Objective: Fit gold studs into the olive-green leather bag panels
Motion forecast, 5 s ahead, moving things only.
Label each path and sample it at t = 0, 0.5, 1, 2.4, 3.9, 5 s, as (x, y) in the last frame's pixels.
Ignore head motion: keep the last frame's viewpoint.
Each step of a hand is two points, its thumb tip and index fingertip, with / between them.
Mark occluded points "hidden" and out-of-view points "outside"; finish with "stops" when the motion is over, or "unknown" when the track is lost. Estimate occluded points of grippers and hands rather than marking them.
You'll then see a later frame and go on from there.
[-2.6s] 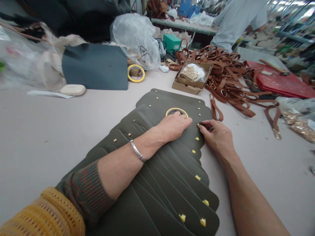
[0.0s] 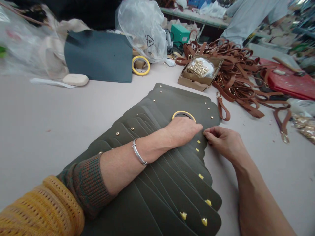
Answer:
yellow tape roll: (184, 119) (183, 119) (182, 115) (192, 123) (183, 118) (191, 119)
left hand: (194, 130)/(194, 133) (194, 130)/(194, 133) (190, 125)/(193, 128) (203, 128)/(201, 130) (193, 129)/(192, 131) (203, 131)/(209, 120)
right hand: (205, 133)/(204, 134) (206, 137)/(202, 137) (205, 133)/(203, 135) (208, 131)/(205, 130) (211, 127)/(208, 127) (208, 129)/(202, 127)

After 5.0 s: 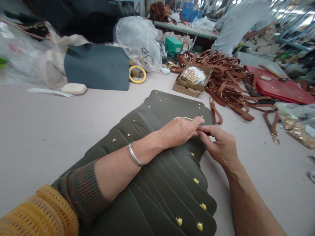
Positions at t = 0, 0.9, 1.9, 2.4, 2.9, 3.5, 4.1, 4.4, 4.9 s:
yellow tape roll: (185, 124) (182, 123) (179, 123) (181, 122) (183, 121) (185, 123) (185, 121) (178, 122) (177, 123)
left hand: (197, 135)/(201, 125) (193, 130)/(194, 131) (187, 133)/(188, 135) unknown
right hand: (201, 133)/(196, 131) (210, 125)/(209, 126) (202, 132)/(203, 130) (204, 131)/(202, 133) (203, 136)/(203, 142) (200, 132)/(196, 128) (201, 127)/(201, 130) (206, 130)/(207, 132) (201, 128)/(201, 130)

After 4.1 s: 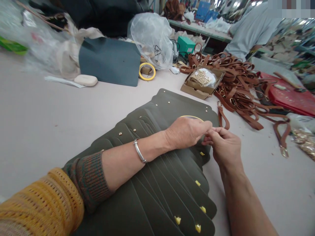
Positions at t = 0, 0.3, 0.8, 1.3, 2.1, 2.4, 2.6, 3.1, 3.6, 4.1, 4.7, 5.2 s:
yellow tape roll: (192, 123) (184, 123) (183, 124) (183, 123) (182, 119) (183, 120) (185, 120) (182, 120) (186, 120) (183, 121) (195, 127) (193, 128)
left hand: (204, 133)/(203, 133) (194, 133)/(194, 135) (194, 135)/(193, 137) (193, 134)/(193, 137) (190, 129)/(192, 131) (191, 129)/(193, 131) (194, 128)/(196, 129) (191, 130)/(193, 132) (194, 132)/(195, 133) (193, 133)/(197, 126) (200, 136)/(210, 130) (203, 140)/(208, 131)
right hand: (207, 131)/(207, 133) (211, 134)/(212, 136) (207, 132)/(206, 133) (207, 133)/(206, 134) (206, 140)/(205, 140) (203, 140)/(203, 142) (203, 142)/(202, 145) (203, 132)/(202, 132) (191, 109)/(192, 105) (194, 119)/(195, 113) (223, 135)/(221, 132) (208, 141)/(205, 139)

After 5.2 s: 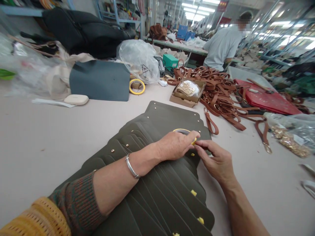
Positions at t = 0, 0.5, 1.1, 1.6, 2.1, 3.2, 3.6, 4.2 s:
yellow tape roll: (184, 136) (181, 135) (177, 134) (177, 134) (177, 133) (183, 136) (179, 135) (176, 133)
left hand: (193, 147)/(197, 137) (192, 143)/(191, 144) (185, 143)/(186, 146) (184, 144)/(187, 146) (184, 143)/(187, 146) (195, 147)/(198, 137) (193, 143)/(192, 143) (185, 142)/(186, 145)
right hand: (198, 147)/(195, 145) (197, 145)/(196, 146) (203, 148)/(204, 150) (202, 147)/(203, 144) (202, 148)/(201, 149) (198, 146)/(194, 145) (196, 145)/(194, 145) (201, 139)/(202, 141)

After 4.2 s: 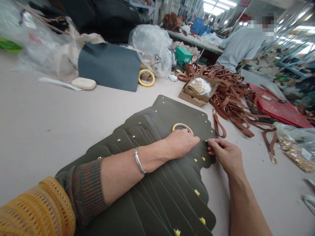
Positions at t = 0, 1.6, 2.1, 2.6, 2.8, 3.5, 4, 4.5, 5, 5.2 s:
yellow tape roll: (183, 131) hidden hidden (194, 130) (191, 129) (190, 134) (189, 135) (193, 137) stops

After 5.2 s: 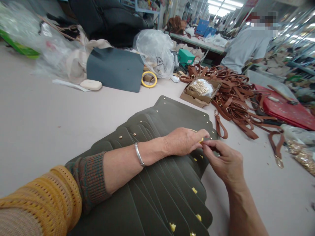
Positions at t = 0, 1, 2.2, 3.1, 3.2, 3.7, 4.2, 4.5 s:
yellow tape roll: (192, 136) (184, 131) (187, 131) (189, 129) (188, 130) (193, 136) (191, 133) (192, 130)
left hand: (201, 146)/(206, 138) (191, 142)/(191, 145) (193, 145)/(195, 145) (197, 142)/(199, 144) (196, 142)/(198, 144) (202, 146)/(211, 138) (200, 144)/(200, 144) (206, 142)/(203, 143)
right hand: (205, 146)/(202, 146) (210, 155)/(210, 156) (207, 154)/(208, 153) (208, 156)/(207, 160) (207, 159)/(205, 165) (207, 149)/(204, 143) (206, 147)/(204, 145) (208, 141)/(208, 143)

